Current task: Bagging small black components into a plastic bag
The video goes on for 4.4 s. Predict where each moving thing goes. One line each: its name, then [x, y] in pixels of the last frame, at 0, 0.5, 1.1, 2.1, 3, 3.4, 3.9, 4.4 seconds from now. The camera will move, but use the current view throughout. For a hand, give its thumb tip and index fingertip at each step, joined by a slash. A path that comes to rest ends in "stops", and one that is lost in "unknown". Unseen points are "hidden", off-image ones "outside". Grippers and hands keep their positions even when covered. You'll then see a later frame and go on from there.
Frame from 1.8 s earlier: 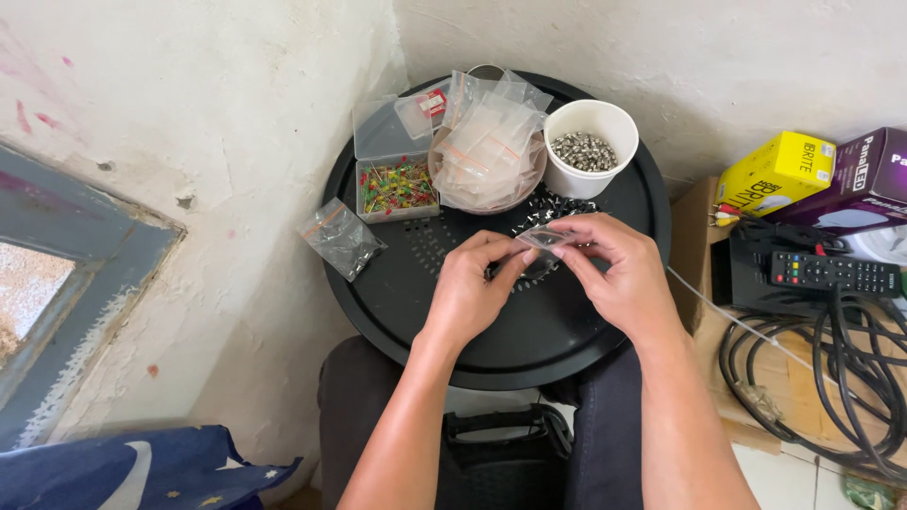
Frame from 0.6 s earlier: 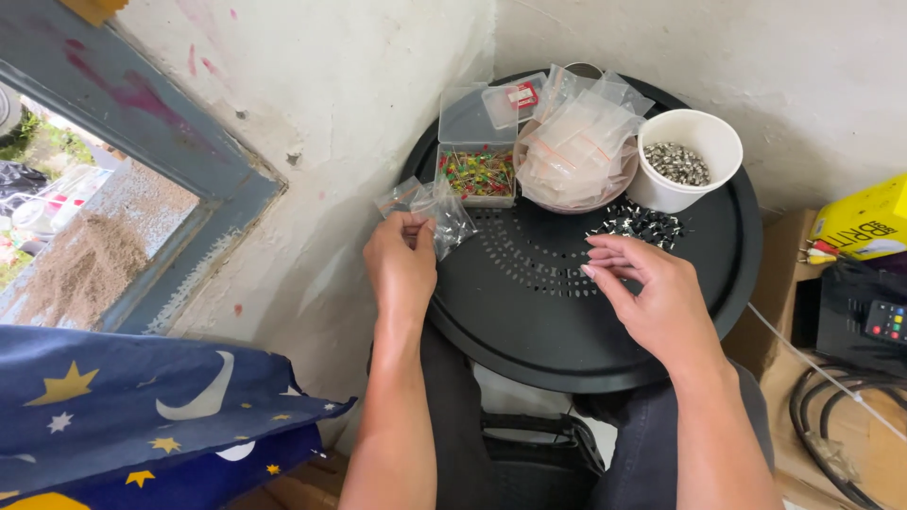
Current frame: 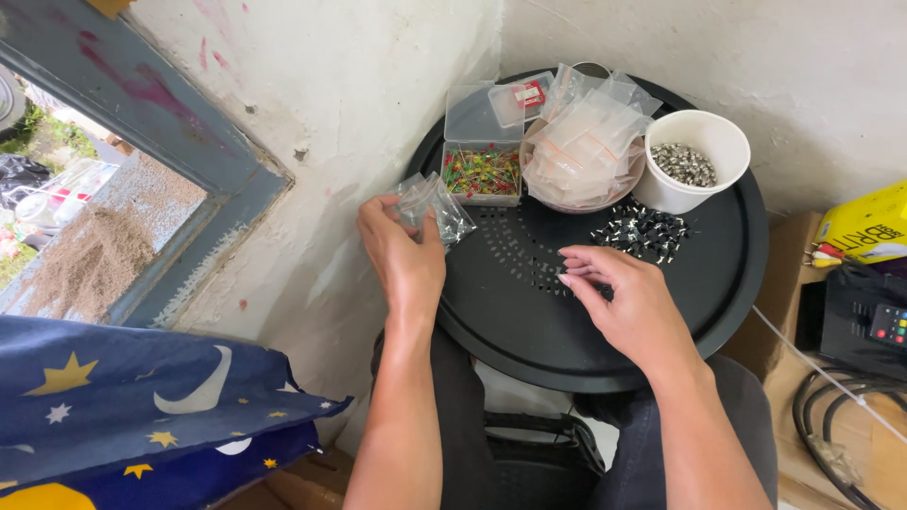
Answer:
bunch of empty clear zip bags: [588, 135] [588, 135] [588, 135] [597, 134] [604, 138] [597, 189] [561, 242] [566, 244]
left hand: [427, 222]/[393, 207] [547, 216]/[534, 186] [596, 210]/[578, 186] [631, 194]/[581, 146] [590, 178]/[585, 177] [574, 242]/[575, 235] [570, 299]/[554, 293] [565, 283]/[562, 247]
right hand: [568, 277]/[560, 256] [590, 261]/[589, 242] [624, 247]/[628, 230] [619, 242]/[641, 202] [615, 240]/[650, 193] [610, 256]/[646, 191] [591, 285]/[593, 255] [626, 267]/[608, 245]

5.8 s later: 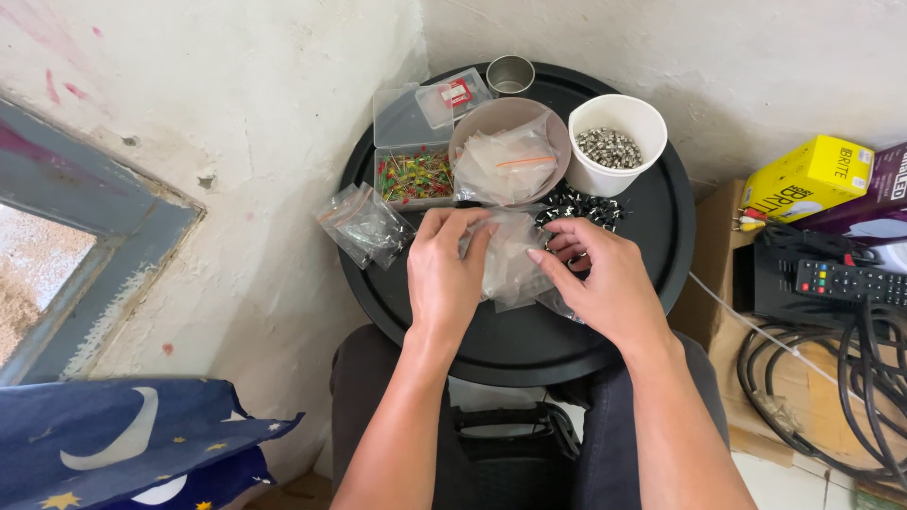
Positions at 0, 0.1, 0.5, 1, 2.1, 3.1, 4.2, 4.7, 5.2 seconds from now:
bunch of empty clear zip bags: [507, 258] [511, 256] [468, 256] stops
single clear zip bag: [507, 234] [512, 228] [530, 224] [544, 231] [553, 235] [553, 252] [538, 236] [528, 243] [552, 238]
left hand: [491, 229]/[483, 218] [492, 220]/[492, 212] [512, 218]/[513, 215] [575, 239]/[553, 194] [554, 222]/[555, 233] [587, 262]/[572, 212] [567, 239]/[556, 202] [553, 247]/[539, 215] [576, 248]/[569, 206]
right hand: [536, 255]/[547, 232] [544, 248]/[548, 227] [567, 226]/[566, 210] [577, 235]/[567, 221] [576, 248]/[573, 232] [578, 250]/[579, 257] [593, 269]/[588, 275] [581, 276]/[579, 265] [609, 249]/[617, 214]

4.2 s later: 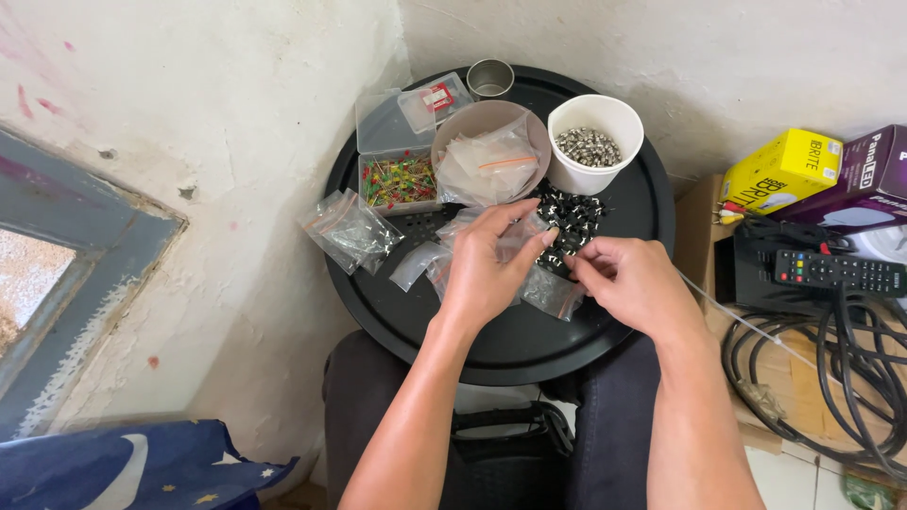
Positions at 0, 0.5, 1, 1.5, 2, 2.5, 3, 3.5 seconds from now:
single clear zip bag: [522, 235] [512, 242] [536, 237] [536, 238] [538, 239] [538, 238] [546, 242] [550, 235]
pinch of small black components: hidden hidden hidden [594, 236] [593, 239] [592, 239] [565, 238] [564, 234]
left hand: [550, 237]/[538, 201] [537, 246]/[523, 214] [559, 246]/[551, 205] [562, 247]/[554, 209] [562, 248]/[555, 210] [560, 249]/[555, 211] [565, 254]/[564, 214] [563, 252]/[554, 205]
right hand: [577, 266]/[573, 272] [566, 274]/[564, 262] [593, 246]/[600, 212] [595, 245]/[595, 227] [597, 247]/[594, 235] [602, 243]/[596, 236] [573, 237]/[565, 230] [575, 235]/[567, 230]

